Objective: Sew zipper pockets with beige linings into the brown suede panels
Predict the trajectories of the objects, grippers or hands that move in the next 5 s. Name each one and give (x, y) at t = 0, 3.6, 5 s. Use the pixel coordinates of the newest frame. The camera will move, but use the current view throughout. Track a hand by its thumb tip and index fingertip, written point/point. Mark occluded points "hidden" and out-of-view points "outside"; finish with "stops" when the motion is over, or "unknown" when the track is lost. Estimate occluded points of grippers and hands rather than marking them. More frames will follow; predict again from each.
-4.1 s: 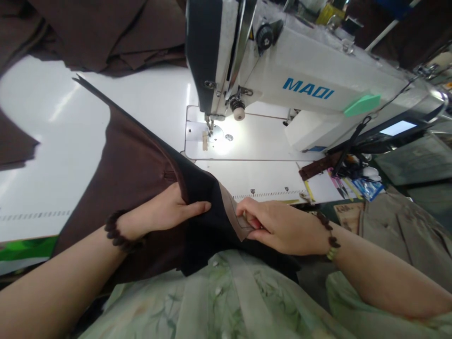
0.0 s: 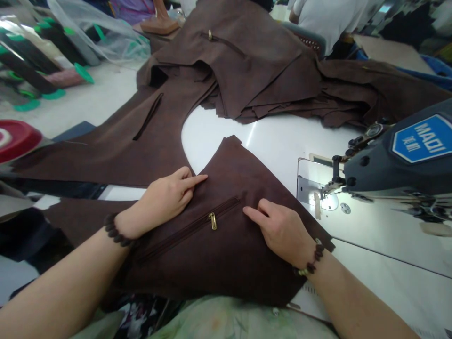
brown suede panel with zipper pocket: (208, 231) hidden (299, 42)
right hand: (260, 215)/(245, 211) outside (359, 297)/(349, 267)

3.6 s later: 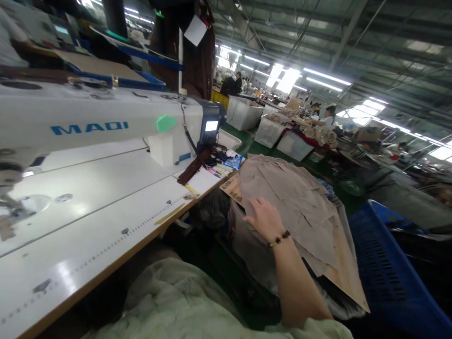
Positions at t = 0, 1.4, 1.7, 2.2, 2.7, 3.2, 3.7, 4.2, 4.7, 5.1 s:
beige pocket lining piece: (265, 212) (55, 232) (56, 243) (25, 253) (48, 246) (81, 254) (67, 233) (51, 236) (65, 233) (77, 236)
right hand: (246, 217)/(248, 203) (39, 279)/(10, 269) (102, 280)/(88, 272) (80, 249)/(102, 247) (82, 266)/(94, 254) (54, 270)/(9, 265) (37, 244)/(11, 228) (33, 244)/(0, 238) (74, 321)/(48, 328) (194, 172)/(187, 173)

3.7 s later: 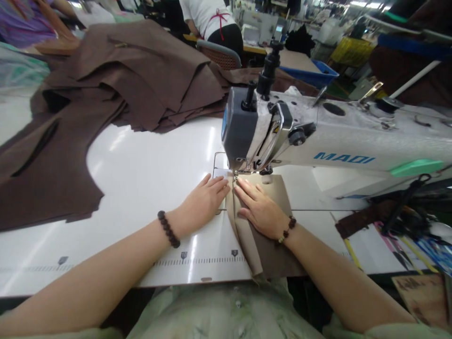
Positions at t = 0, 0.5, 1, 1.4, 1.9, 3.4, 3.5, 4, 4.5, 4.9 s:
beige pocket lining piece: (263, 224) (265, 229) (266, 227) (261, 224) (262, 226) (262, 231) (263, 230) (263, 250) (265, 256) (266, 252)
brown zipper with brass pull: hidden hidden hidden (364, 222) (375, 227) (244, 233) (244, 232) (236, 261) (237, 260) (235, 256)
left hand: (222, 198)/(233, 193) (234, 298)/(251, 285) (235, 269)/(243, 253) (229, 268)/(241, 248) (227, 266)/(241, 248) (229, 272)/(237, 272) (229, 271)/(236, 271) (233, 309)/(228, 301) (229, 292)/(231, 290) (225, 223)/(229, 210)
right hand: (241, 208)/(235, 188) (241, 209)/(231, 192) (266, 333)/(246, 303) (375, 230)/(357, 219) (396, 219)/(369, 210) (242, 204)/(236, 194) (244, 204)/(236, 195) (244, 232)/(233, 215) (239, 226)/(231, 211) (237, 229)/(229, 210)

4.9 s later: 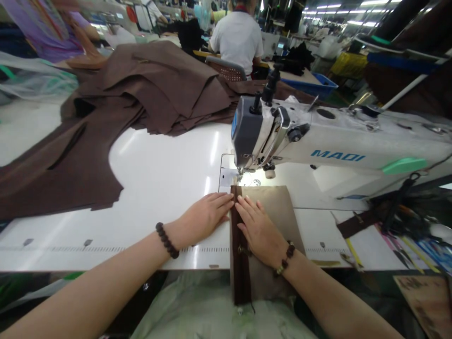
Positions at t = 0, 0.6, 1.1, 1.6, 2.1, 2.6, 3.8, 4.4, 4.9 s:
beige pocket lining piece: (268, 241) (273, 236) (271, 224) (273, 220) (272, 224) (272, 223) (274, 208) (271, 203) (273, 209)
brown zipper with brass pull: (240, 247) (247, 239) (248, 226) (249, 223) (249, 225) (248, 225) (247, 226) (245, 221) (247, 228)
brown suede panel with pocket slot: (69, 158) (69, 158) (69, 158) (69, 158) (69, 158) (69, 158) (62, 161) (54, 165) (8, 178)
left hand: (231, 216)/(235, 204) (237, 214)/(242, 199) (241, 206)/(244, 190) (248, 262)/(253, 255) (250, 272)/(255, 270) (249, 272)/(251, 275) (104, 166)/(92, 168) (83, 150)/(71, 145) (20, 112)/(57, 125)
right hand: (242, 222)/(234, 205) (249, 217)/(240, 200) (251, 206)/(242, 189) (249, 205)/(244, 189) (249, 204)/(244, 188) (249, 203)/(243, 186) (247, 209)/(242, 191) stops

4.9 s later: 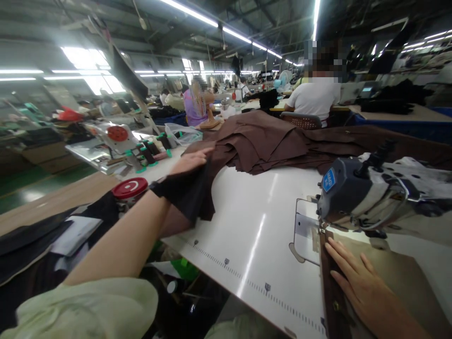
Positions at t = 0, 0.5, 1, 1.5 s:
beige pocket lining piece: (381, 292) (384, 289) (388, 323) (388, 321)
brown zipper with brass pull: (334, 299) (334, 297) (337, 324) (334, 308)
brown suede panel with pocket slot: (185, 188) (253, 234) (265, 231) (271, 232)
left hand: (207, 161)/(213, 166) (291, 270)/(302, 244) (298, 330)/(305, 269) (296, 312)/(311, 280)

